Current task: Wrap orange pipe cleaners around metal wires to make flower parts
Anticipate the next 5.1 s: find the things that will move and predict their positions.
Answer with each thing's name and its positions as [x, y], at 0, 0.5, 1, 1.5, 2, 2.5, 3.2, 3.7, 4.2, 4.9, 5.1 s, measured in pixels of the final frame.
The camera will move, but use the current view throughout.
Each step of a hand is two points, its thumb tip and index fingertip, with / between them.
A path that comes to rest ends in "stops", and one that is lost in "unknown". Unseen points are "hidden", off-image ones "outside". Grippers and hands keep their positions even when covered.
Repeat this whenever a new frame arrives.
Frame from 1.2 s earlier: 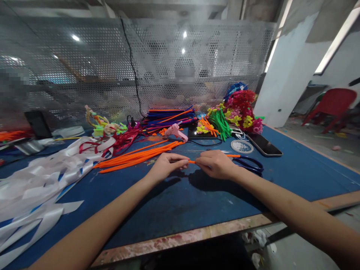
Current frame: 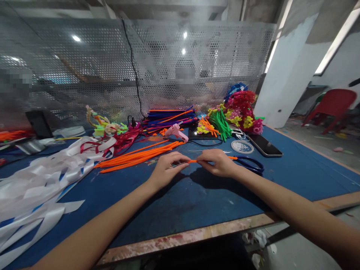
orange pipe cleaner stem: [209, 160] [211, 154] [210, 153] [211, 155] [215, 159] [213, 159] [215, 160] [218, 159] [217, 157] [213, 157] [216, 157]
left hand: [190, 164]/[192, 162] [180, 149]/[186, 157] [188, 171]/[187, 170] [188, 168]/[190, 174] [192, 170]/[186, 176] [191, 166]/[191, 168] [192, 171]/[189, 170] [191, 171]/[187, 178] [193, 167]/[188, 175] [189, 156]/[187, 168] [192, 164]/[188, 169]

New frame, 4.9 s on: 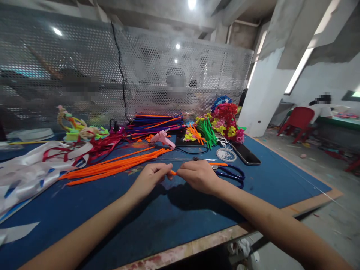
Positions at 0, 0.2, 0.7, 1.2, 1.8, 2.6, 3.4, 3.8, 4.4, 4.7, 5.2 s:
orange pipe cleaner stem: [198, 167] [201, 167] [200, 170] [207, 169] [203, 171] [201, 175] [194, 154] [182, 139] [177, 138] [176, 136] [195, 147]
blue-handled scissors: [219, 170] [219, 170] [219, 170] [219, 170] [219, 170] [219, 170] [219, 170] [220, 172] [228, 167] [231, 171] [200, 187]
left hand: [174, 167]/[172, 180] [177, 175]/[172, 181] [174, 180]/[171, 184] [178, 182]/[173, 191] [174, 175]/[174, 180] [173, 180]/[174, 182] [172, 171]/[172, 174] [172, 169]/[173, 168] [171, 170]/[159, 170] [170, 171]/[159, 170] [178, 180]/[165, 174]
right hand: [182, 173]/[179, 177] [182, 174]/[178, 176] [181, 177]/[181, 182] [182, 185]/[181, 185] [181, 174]/[180, 178] [178, 176]/[179, 179] [211, 151]/[211, 143] [231, 180]/[223, 170] [226, 170]/[229, 172] [218, 174]/[227, 171] [187, 192]/[204, 199]

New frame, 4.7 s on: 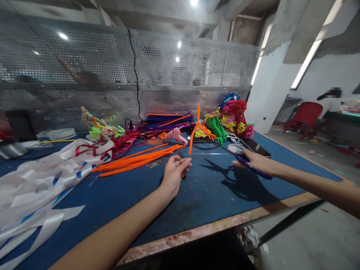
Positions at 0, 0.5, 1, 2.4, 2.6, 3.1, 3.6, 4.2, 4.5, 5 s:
orange pipe cleaner stem: [195, 130] [214, 138] [212, 139] [209, 150] [207, 151] [200, 126] [197, 105] [204, 130] [206, 131] hidden
blue-handled scissors: [245, 160] [221, 173] [221, 171] [221, 179] stops
left hand: [192, 160]/[180, 160] [200, 168]/[187, 163] [201, 167]/[187, 163] [202, 166]/[199, 171] [203, 168]/[199, 173] [205, 176]/[202, 181] [206, 182]/[203, 185] stops
right hand: [233, 164]/[240, 162] [211, 176]/[224, 183] [211, 166]/[225, 183] [244, 146]/[240, 159] [217, 149]/[214, 148] [201, 128]/[199, 129] [201, 110]/[199, 109] [202, 133]/[206, 135] [210, 131]/[211, 134] [205, 145]/[205, 147]

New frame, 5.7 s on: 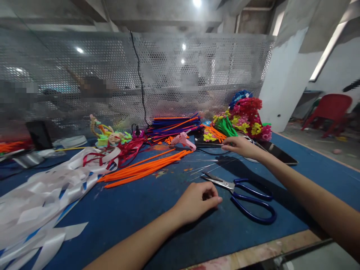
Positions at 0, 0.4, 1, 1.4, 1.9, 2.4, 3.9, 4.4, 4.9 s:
blue-handled scissors: [237, 191] [237, 191] [237, 191] [237, 191] [237, 191] [237, 191] [236, 188] [232, 185] [200, 161]
bunch of thin metal wires: [207, 165] [205, 167] [207, 169] [208, 171] [217, 153] [244, 141] [280, 131] [274, 129] [297, 125]
left hand: [222, 201]/[218, 204] [222, 201]/[218, 204] [222, 202]/[219, 205] [223, 203]/[219, 205] [223, 204]/[219, 206] [223, 203]/[219, 205] [229, 207]/[230, 187] [214, 189]/[212, 184] [188, 164]/[186, 173]
right hand: [222, 149]/[222, 150] [217, 157]/[209, 156] [220, 168]/[218, 162] [220, 168]/[219, 167] [228, 155]/[227, 158] [234, 131]/[235, 136] [240, 134]/[247, 146] [234, 144]/[238, 149] [242, 129]/[244, 142]

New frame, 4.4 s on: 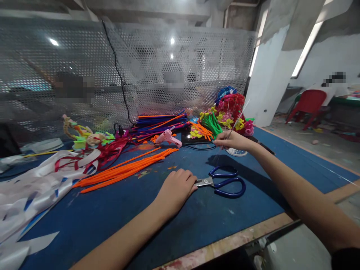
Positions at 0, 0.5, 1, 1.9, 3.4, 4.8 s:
blue-handled scissors: [215, 181] [184, 160] [184, 163] stops
bunch of thin metal wires: [234, 127] [244, 123] [229, 139] [195, 168] [198, 170] [201, 167]
left hand: [196, 187]/[195, 182] [170, 164]/[169, 173] [170, 168]/[168, 178] [170, 167]/[169, 176] [170, 167]/[169, 176] [171, 165]/[170, 176]
right hand: [214, 142]/[219, 146] [220, 126]/[223, 139] [207, 142]/[212, 156] [200, 168]/[201, 168] stops

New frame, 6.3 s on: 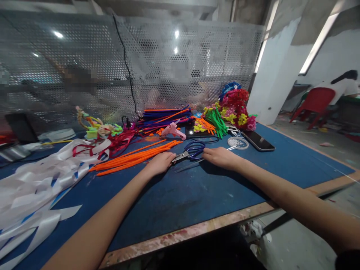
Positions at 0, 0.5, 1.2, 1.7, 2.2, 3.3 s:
bunch of thin metal wires: [204, 159] [203, 159] [203, 159] [203, 158] [209, 142] [216, 139]
left hand: [177, 154]/[172, 164] [177, 154]/[173, 164] [176, 154]/[172, 164] [176, 154]/[171, 163] [176, 153]/[171, 163] [176, 152]/[174, 153]
right hand: [206, 159]/[206, 160] [206, 158]/[205, 159] [205, 158]/[205, 159] [204, 158]/[203, 159] [212, 143]/[212, 145] [216, 144]/[215, 137]

